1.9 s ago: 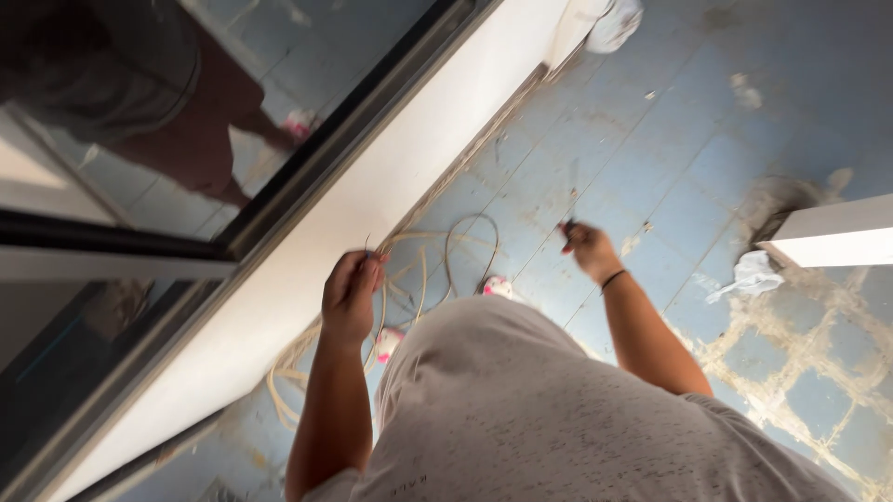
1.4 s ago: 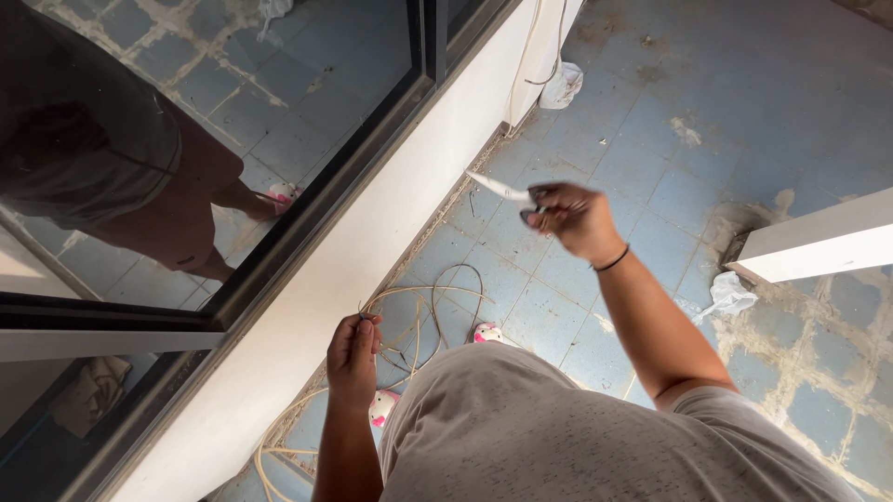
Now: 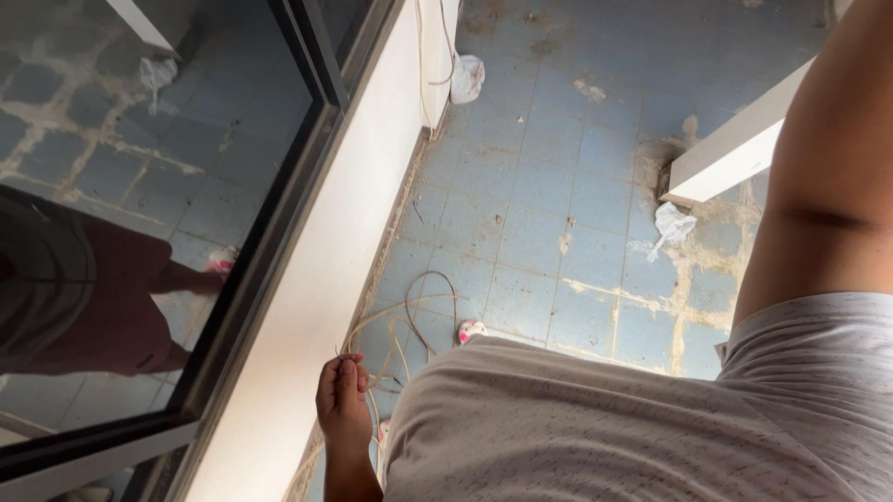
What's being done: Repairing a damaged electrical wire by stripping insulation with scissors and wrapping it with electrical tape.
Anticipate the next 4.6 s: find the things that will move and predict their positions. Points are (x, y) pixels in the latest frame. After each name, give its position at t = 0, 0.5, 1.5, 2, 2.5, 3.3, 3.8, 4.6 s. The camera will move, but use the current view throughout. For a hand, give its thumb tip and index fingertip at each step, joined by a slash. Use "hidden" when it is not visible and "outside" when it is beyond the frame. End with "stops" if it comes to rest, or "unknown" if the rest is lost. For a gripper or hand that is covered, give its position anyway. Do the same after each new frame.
long coiled beige cable: (391, 332) (356, 306) (336, 315) (300, 335) (282, 343) outside stops
left hand: (349, 365)/(359, 360) (375, 375)/(381, 368) (376, 408)/(383, 395) (347, 434)/(353, 421) (354, 425)/(352, 415) outside outside outside

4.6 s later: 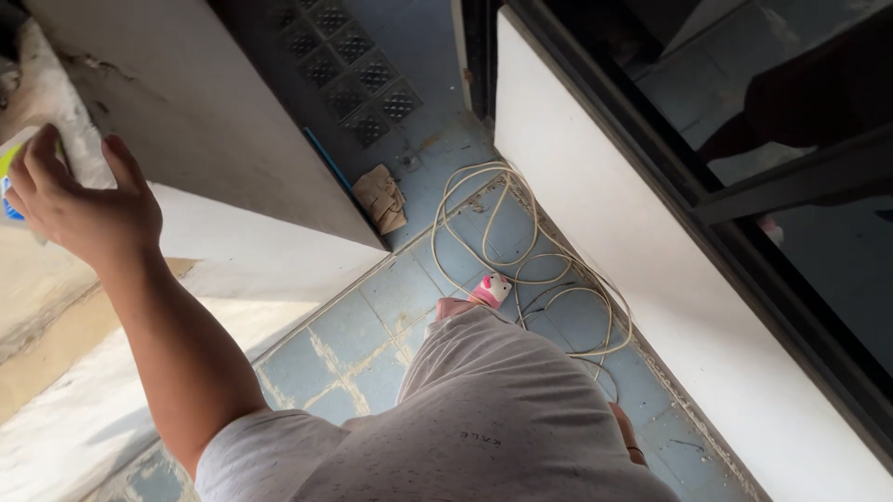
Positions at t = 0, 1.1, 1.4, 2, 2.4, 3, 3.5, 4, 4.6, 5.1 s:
right hand: (335, 223)/(331, 191) (600, 354)/(604, 346) (594, 368)/(590, 361) outside outside outside outside outside outside outside

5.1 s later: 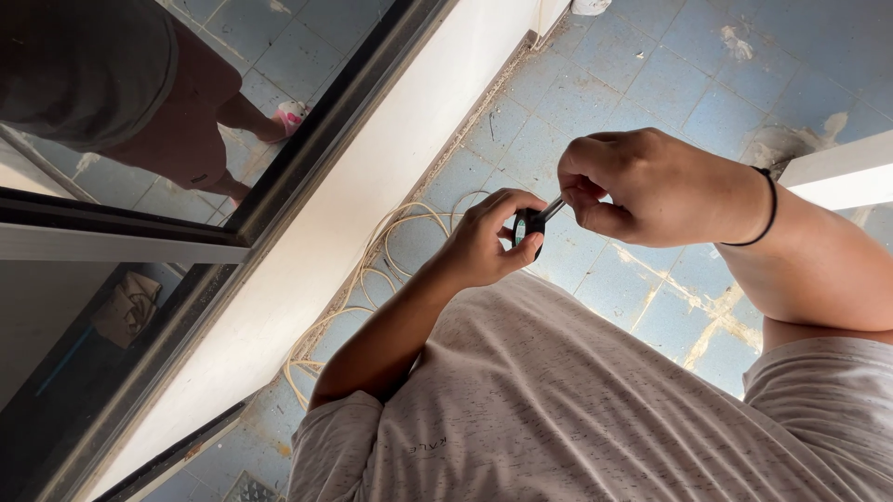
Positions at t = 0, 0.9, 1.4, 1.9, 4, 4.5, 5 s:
strip of black electrical tape: (553, 209) (528, 260) (528, 270) (524, 274) outside (141, 317) (320, 219)
left hand: (542, 239)/(543, 206) (525, 284)/(541, 216) (527, 292)/(542, 225) (534, 294)/(535, 219) unknown
right hand: (573, 205)/(577, 194) (681, 118)/(689, 65) unknown

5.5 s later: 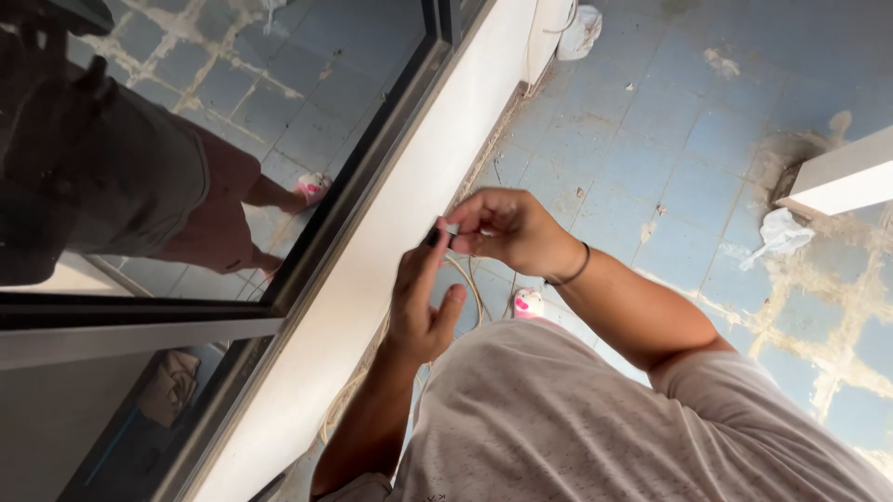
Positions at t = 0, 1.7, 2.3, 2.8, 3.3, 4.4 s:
grey-brown cable: (572, 17) hidden (527, 87) (563, 94) (600, 73) (607, 54)
strip of black electrical tape: (441, 236) (588, 292) (579, 230) (591, 129) (595, 111) (592, 134)
right hand: (461, 245)/(449, 225) (592, 293)/(589, 297) (587, 239)/(586, 235) (595, 137)/(601, 131) (596, 118)/(602, 116) (588, 131)/(599, 130)

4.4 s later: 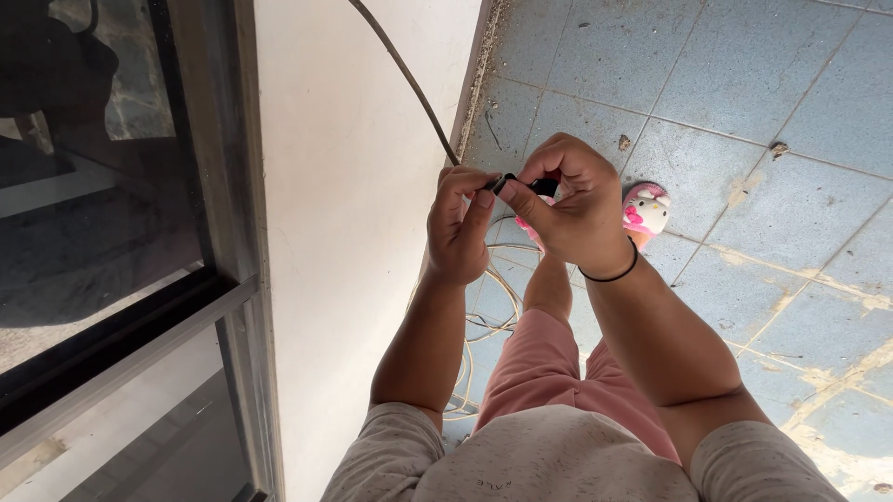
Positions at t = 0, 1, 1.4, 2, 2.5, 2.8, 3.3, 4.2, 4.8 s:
grey-brown cable: (419, 91) (427, 86) (426, 91) (438, 94) (448, 103) (454, 103) (442, 107) (440, 102) (458, 103)
strip of black electrical tape: (519, 184) (519, 188) (524, 196) (541, 208) (544, 207) (531, 202) (542, 215) (532, 184) (532, 190)
left hand: (487, 190)/(495, 181) (483, 195)/(498, 194) (487, 191)/(497, 178) (508, 204)/(510, 177) (520, 217)/(526, 198) (520, 208)/(524, 195) (526, 212)/(517, 180) (519, 193)/(528, 176) (520, 202)/(529, 186)
right hand: (503, 190)/(525, 183) (505, 202)/(514, 185) (510, 212)/(516, 177) (528, 220)/(522, 202) (536, 216)/(538, 204) (543, 205)/(546, 210) (552, 195)/(550, 212) (541, 194)/(538, 197) (542, 193)/(548, 177)

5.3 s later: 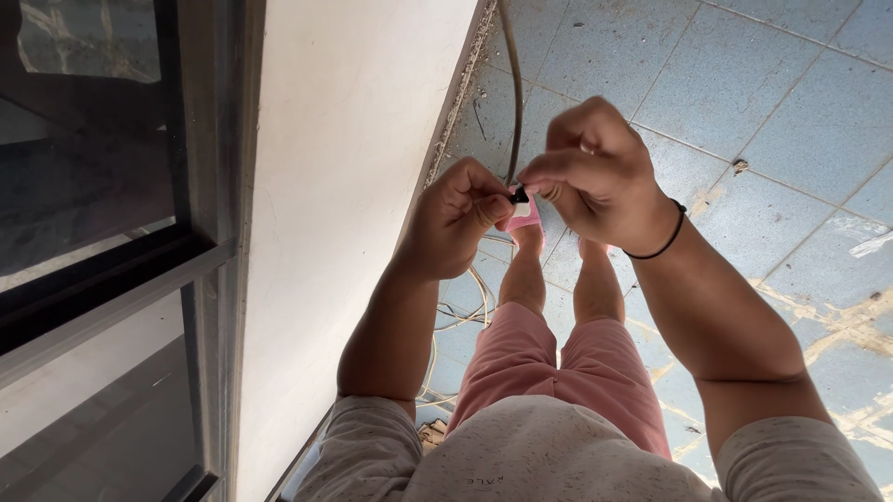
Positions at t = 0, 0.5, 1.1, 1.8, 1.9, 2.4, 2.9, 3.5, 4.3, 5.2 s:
grey-brown cable: (518, 95) (500, 102) (478, 110) (487, 111) (485, 108) (428, 102) (425, 108) (436, 107) (484, 109) (560, 104)
strip of black electrical tape: (519, 195) (524, 208) (521, 203) (527, 218) (533, 213) (540, 196) (544, 191) (534, 186) (539, 191) (536, 207)
left hand: (501, 204)/(501, 201) (509, 217)/(497, 214) (523, 228)/(507, 216) (520, 217)/(513, 208) (521, 216)/(517, 203) (525, 198)/(509, 186) (524, 196)/(509, 192) (522, 197)/(514, 165) (519, 213)/(518, 200) (525, 216)/(530, 208)
right hand: (527, 176)/(526, 174) (556, 183)/(531, 163) (526, 201)/(523, 165) (541, 236)/(530, 217) (543, 253)/(536, 236) (525, 225)/(549, 181) (534, 202)/(534, 183) (531, 201)/(536, 180) (541, 194)/(541, 193) (545, 209)/(543, 196)

